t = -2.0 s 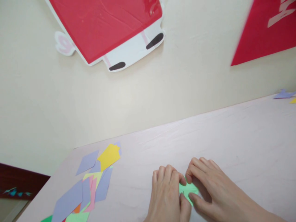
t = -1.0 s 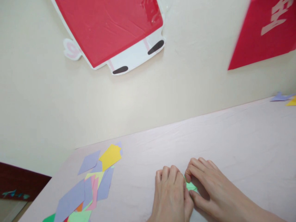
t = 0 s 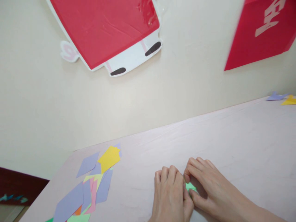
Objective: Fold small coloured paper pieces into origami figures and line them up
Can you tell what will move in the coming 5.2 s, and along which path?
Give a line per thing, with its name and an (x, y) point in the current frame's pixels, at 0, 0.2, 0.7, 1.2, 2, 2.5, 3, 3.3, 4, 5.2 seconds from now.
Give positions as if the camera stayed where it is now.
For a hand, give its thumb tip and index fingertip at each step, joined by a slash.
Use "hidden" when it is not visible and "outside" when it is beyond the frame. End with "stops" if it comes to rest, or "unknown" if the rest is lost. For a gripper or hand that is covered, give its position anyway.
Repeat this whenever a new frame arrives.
light green origami paper: (189, 187) (189, 189) (188, 190) (189, 189) (188, 191) (186, 186) (178, 184) (178, 186) (181, 189) (178, 186)
left hand: (178, 191)/(186, 188) (177, 191)/(185, 186) (178, 197)/(184, 189) (179, 195)/(186, 189) (186, 199)/(191, 196) (184, 186)/(182, 176) (173, 175)/(181, 177) (172, 197)/(182, 189) (178, 207)/(180, 191) (178, 204)/(180, 198)
right hand: (195, 188)/(190, 188) (197, 186)/(189, 186) (199, 187)/(189, 187) (193, 187)/(190, 187) (204, 187)/(189, 188) (186, 181)/(190, 187) (196, 186)/(187, 194) (188, 187)/(189, 199) (190, 184)/(185, 190) (184, 185)/(187, 190)

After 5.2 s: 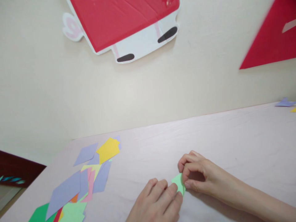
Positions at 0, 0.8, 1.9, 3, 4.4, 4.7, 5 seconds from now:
left hand: (178, 201)/(179, 195) (179, 205)/(184, 198) (180, 205)/(184, 197) (177, 204)/(183, 196) (177, 205)/(185, 195) (175, 202)/(185, 196) (177, 204)/(185, 192)
right hand: (184, 183)/(188, 188) (187, 180)/(185, 186) (188, 184)/(185, 183) (187, 179)/(185, 182) (191, 184)/(182, 180) (192, 180)/(182, 179) (194, 175)/(185, 173)

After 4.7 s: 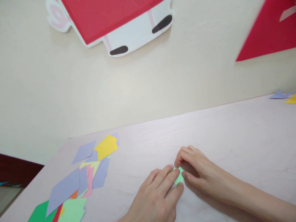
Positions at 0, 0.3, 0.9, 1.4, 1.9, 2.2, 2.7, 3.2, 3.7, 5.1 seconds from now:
light green origami paper: (179, 176) (178, 176) (175, 182) (175, 186) (176, 183) stops
left hand: (173, 193)/(182, 187) (174, 194)/(182, 183) (172, 194)/(178, 178) (170, 191)/(176, 188) (174, 191)/(176, 195) (167, 182)/(172, 189) (165, 179)/(171, 184) (165, 178)/(171, 182) (167, 182)/(175, 183) (169, 183)/(176, 184)
right hand: (189, 172)/(180, 171) (191, 167)/(182, 166) (192, 187)/(178, 168) (183, 183)/(180, 187) (185, 186)/(182, 192) (184, 182)/(186, 190) (184, 178)/(185, 186) (185, 179)/(185, 184) (189, 179)/(181, 185) (191, 190)/(185, 196)

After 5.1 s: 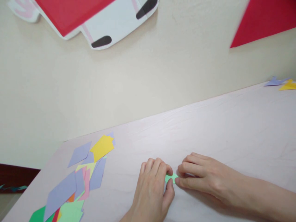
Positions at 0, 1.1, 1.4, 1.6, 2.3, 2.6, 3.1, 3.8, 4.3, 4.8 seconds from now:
light green origami paper: (172, 178) (172, 178) (172, 178) (172, 178) (172, 179) (171, 179) (170, 178) (172, 176) (173, 156) (174, 161)
left hand: (166, 179)/(172, 180) (164, 183)/(172, 180) (164, 183)/(172, 180) (164, 183)/(172, 180) (164, 183)/(173, 180) (168, 183)/(173, 178) (161, 187)/(172, 175) (162, 181)/(168, 176) (171, 157)/(172, 162) (169, 154)/(169, 157)
right hand: (187, 184)/(181, 190) (187, 187)/(181, 193) (184, 191)/(175, 191) (182, 190)/(177, 191) (190, 185)/(189, 193) (188, 185)/(190, 194) (189, 183)/(190, 192) (186, 181)/(175, 181) (173, 159)/(176, 167) (173, 154)/(179, 161)

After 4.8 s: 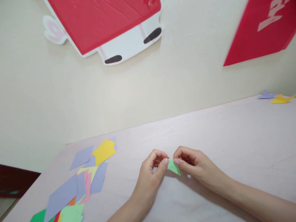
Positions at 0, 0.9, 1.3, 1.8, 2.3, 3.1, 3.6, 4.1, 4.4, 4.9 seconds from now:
light green origami paper: (173, 166) (174, 167) (181, 170) (174, 164) (172, 168) (175, 171) stops
left hand: (169, 160)/(169, 163) (171, 164)/(171, 169) (174, 167)/(173, 169) (168, 164)/(172, 164) (166, 167)/(174, 163) (168, 168)/(174, 169) (170, 162)/(170, 166) (169, 157)/(171, 165) stops
right hand: (173, 160)/(178, 167) (174, 163)/(178, 171) (173, 163)/(179, 169) (178, 160)/(184, 170) (181, 168)/(176, 174) (184, 162)/(178, 167) (176, 160)/(176, 165) (175, 162)/(174, 163) (174, 161)/(174, 163) (172, 160)/(176, 165)

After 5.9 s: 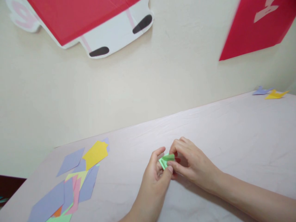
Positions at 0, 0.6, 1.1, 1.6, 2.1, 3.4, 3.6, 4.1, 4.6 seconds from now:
light green origami paper: (166, 161) (169, 165) (170, 166) (168, 166) (168, 166) (169, 162) (169, 162) (171, 166) (168, 159)
left hand: (174, 164)/(166, 149) (174, 173)/(179, 157) (178, 170)/(179, 167) (172, 158)/(175, 162) (171, 159)/(173, 167) (175, 161)/(175, 167) (176, 162)/(177, 167) (178, 164)/(178, 168) (165, 162)/(166, 166)
right hand: (170, 158)/(174, 162) (173, 162)/(172, 166) (173, 161)/(169, 168) (171, 157)/(173, 160) (171, 151)/(179, 165) (167, 163)/(177, 171) (169, 156)/(179, 172) (172, 152)/(181, 166) (177, 139)/(179, 153)

